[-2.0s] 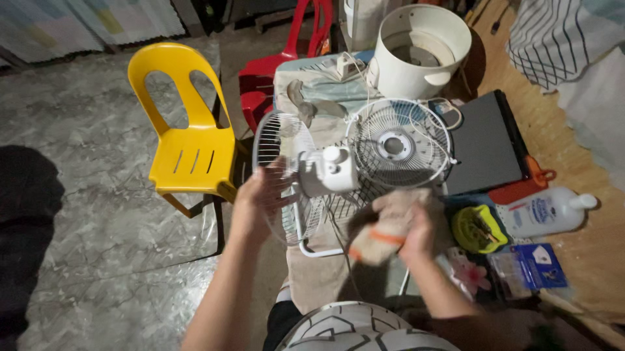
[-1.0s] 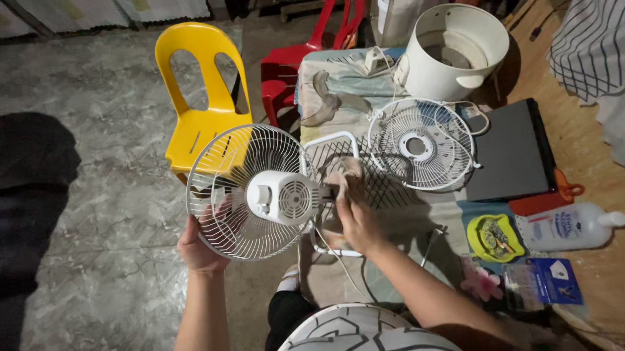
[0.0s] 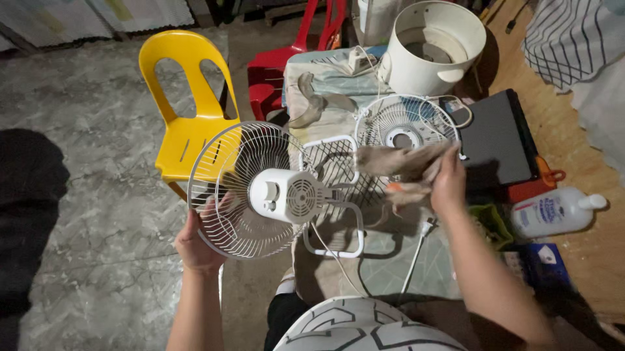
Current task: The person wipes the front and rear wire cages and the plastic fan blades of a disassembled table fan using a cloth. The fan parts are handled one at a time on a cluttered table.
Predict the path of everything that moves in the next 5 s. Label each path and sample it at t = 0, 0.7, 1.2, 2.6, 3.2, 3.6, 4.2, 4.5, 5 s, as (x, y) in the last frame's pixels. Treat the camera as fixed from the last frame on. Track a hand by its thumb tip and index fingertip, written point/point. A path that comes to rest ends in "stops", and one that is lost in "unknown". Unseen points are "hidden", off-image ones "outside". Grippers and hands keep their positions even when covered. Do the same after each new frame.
white table fan body with rear wire cage: (273, 193) (275, 180) (275, 174) (326, 184) (331, 182) (340, 182) (339, 194) (344, 195) (343, 198)
beige cloth with orange stripe: (408, 171) (350, 192) (375, 200) (361, 213) (348, 213) (352, 214) (367, 237) (381, 223) (370, 211)
left hand: (186, 210)/(218, 195) (196, 198)/(227, 180) (197, 193)/(225, 175) (284, 165)/(308, 163) (283, 149)/(310, 150) (300, 155)/(325, 157) (323, 176)/(343, 179) (317, 180)/(335, 178) (326, 180)/(340, 195)
right hand: (456, 143)/(430, 156) (356, 202)/(357, 201) (379, 184)/(372, 182) (363, 216)/(359, 202) (342, 228)/(337, 210) (346, 230)/(343, 228) (351, 176)/(348, 167) (349, 236)/(343, 222) (365, 178)/(365, 165)

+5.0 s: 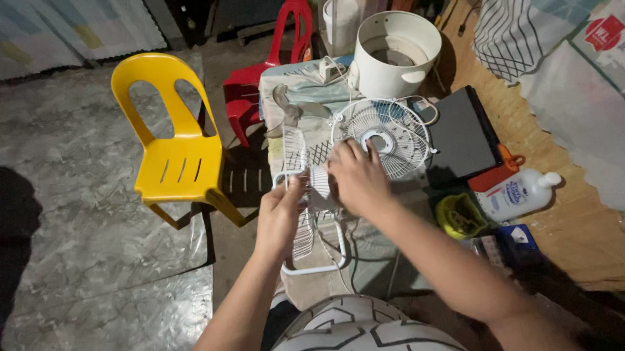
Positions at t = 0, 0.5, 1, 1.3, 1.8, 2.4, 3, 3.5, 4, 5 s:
white table fan body with rear wire cage: (315, 190) (314, 192) (316, 191) (317, 190) (315, 193) (307, 195) (303, 197) stops
beige cloth with orange stripe: (342, 200) (359, 209) (363, 203) (368, 193) (352, 207) (343, 214) (343, 221) (349, 216) (350, 191) (344, 193)
left hand: (296, 174)/(313, 188) (299, 179)/(313, 182) (299, 179)/(311, 179) (294, 180)/(307, 179) (289, 187)/(303, 183) (284, 194)/(300, 195) (274, 191)/(290, 186) (275, 190)/(292, 187) (275, 192)/(289, 189) (269, 194)/(284, 191)
right hand: (334, 169)/(333, 157) (343, 179)/(335, 159) (339, 170)/(326, 159) (334, 155)/(324, 163) (356, 175)/(351, 162) (350, 180)/(344, 166) (354, 211)/(344, 198) (353, 186)/(355, 180) (349, 180)/(344, 164) (347, 157)/(345, 155)

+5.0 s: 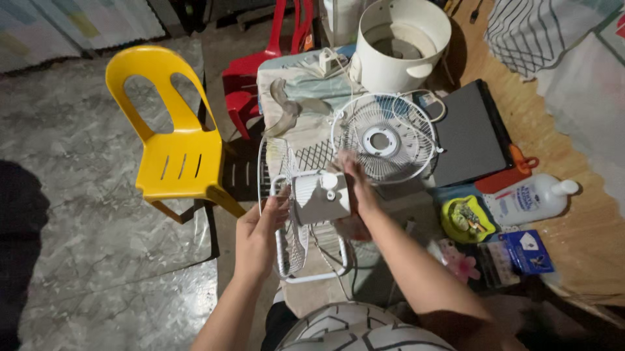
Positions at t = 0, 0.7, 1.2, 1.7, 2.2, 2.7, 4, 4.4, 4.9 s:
white table fan body with rear wire cage: (305, 200) (304, 196) (305, 197) (312, 232) (295, 209) (295, 211) (301, 207) (298, 209) (306, 206)
beige cloth with orange stripe: (350, 195) (348, 180) (353, 212) (259, 196) (306, 192) (289, 187) (320, 214) (323, 207) (318, 257)
left hand: (271, 199)/(287, 195) (271, 196)/(286, 190) (272, 195)/(288, 193) (305, 216)/(302, 205) (297, 215)/(277, 169) (300, 220)/(271, 171) (303, 223)/(294, 188) (275, 202)/(290, 186) (275, 196)/(292, 186)
right hand: (353, 159)/(351, 155) (348, 157)/(346, 149) (363, 191)/(369, 187) (259, 206)/(250, 184) (323, 192)/(312, 173) (298, 204)/(295, 186) (326, 207)/(315, 192) (294, 155)/(298, 159) (318, 242)/(309, 231)

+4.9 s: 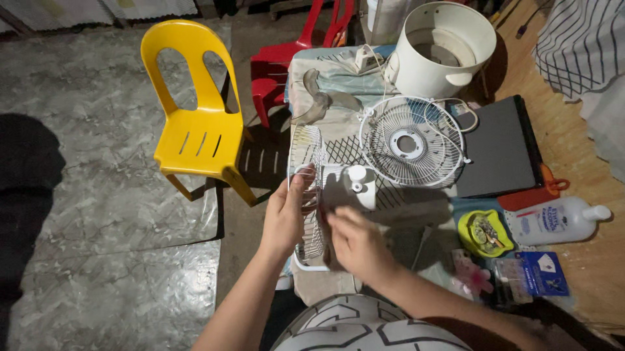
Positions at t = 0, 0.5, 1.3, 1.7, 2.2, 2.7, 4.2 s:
beige cloth with orange stripe: (333, 244) (339, 250) (351, 179) (340, 176) (355, 174) (348, 170) (341, 126)
left hand: (297, 179)/(313, 172) (297, 178)/(311, 171) (328, 206)/(322, 175) (335, 207)/(331, 180) (327, 210)/(322, 176) (324, 214)/(319, 180) (328, 215)/(323, 183)
right hand: (334, 229)/(327, 218) (345, 248)/(341, 244) (318, 128)/(313, 119) (318, 154)/(316, 147) (322, 117)/(318, 113) (319, 122)/(314, 117) (347, 120)/(339, 120)

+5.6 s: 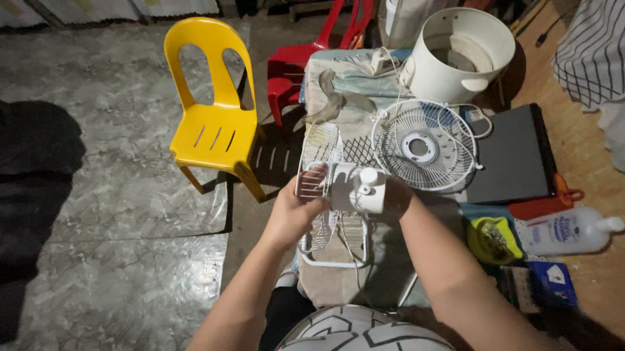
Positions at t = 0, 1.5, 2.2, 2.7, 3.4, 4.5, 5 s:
white table fan body with rear wire cage: (337, 190) (265, 198) (260, 199) (272, 200) (266, 195) (207, 172) (207, 172)
beige cloth with orange stripe: hidden (288, 231) (285, 237) (389, 198) (401, 171) (447, 109) (257, 120)
round white front wire cage: (423, 145) (423, 145) (423, 145) (423, 145) (395, 105) outside outside
left hand: (326, 207)/(323, 177) (268, 180)/(280, 173) (265, 176)/(273, 173) (264, 196)/(268, 179) (247, 181)/(260, 170) (188, 57)/(200, 49) outside
right hand: (370, 169)/(357, 174) (279, 244)/(286, 240) (281, 251)/(292, 241) (385, 192)/(394, 186) (423, 139)/(421, 140) (556, 61)/(541, 39) (289, 46)/(275, 46)

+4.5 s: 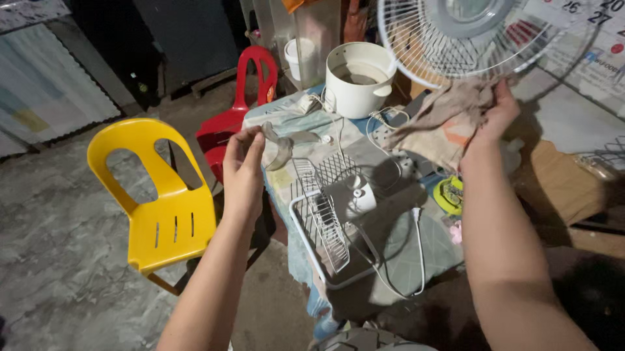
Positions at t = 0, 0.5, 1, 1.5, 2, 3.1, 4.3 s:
white table fan body with rear wire cage: (334, 207) (334, 207) (334, 207) (334, 207) (334, 207) (334, 207) (365, 179)
beige cloth with orange stripe: (444, 125) (327, 171) (272, 169) (216, 218) (249, 183) (386, 249) (379, 223)
round white front wire cage: (474, 20) (227, 34) (204, 201) (243, 214) (256, 202) (238, 204) (281, 214)
left hand: (260, 138)/(260, 130) (138, 96)/(143, 84) (214, 226)/(198, 213) (254, 252)/(249, 240) (257, 247)/(246, 245) (243, 244)/(225, 244) (275, 250)/(262, 251)
right hand: (505, 78)/(490, 68) (343, 110)/(330, 112) (288, 168)/(274, 152) (224, 220)/(207, 188) (242, 195)/(232, 160) (371, 214)/(369, 216) (361, 206)/(363, 200)

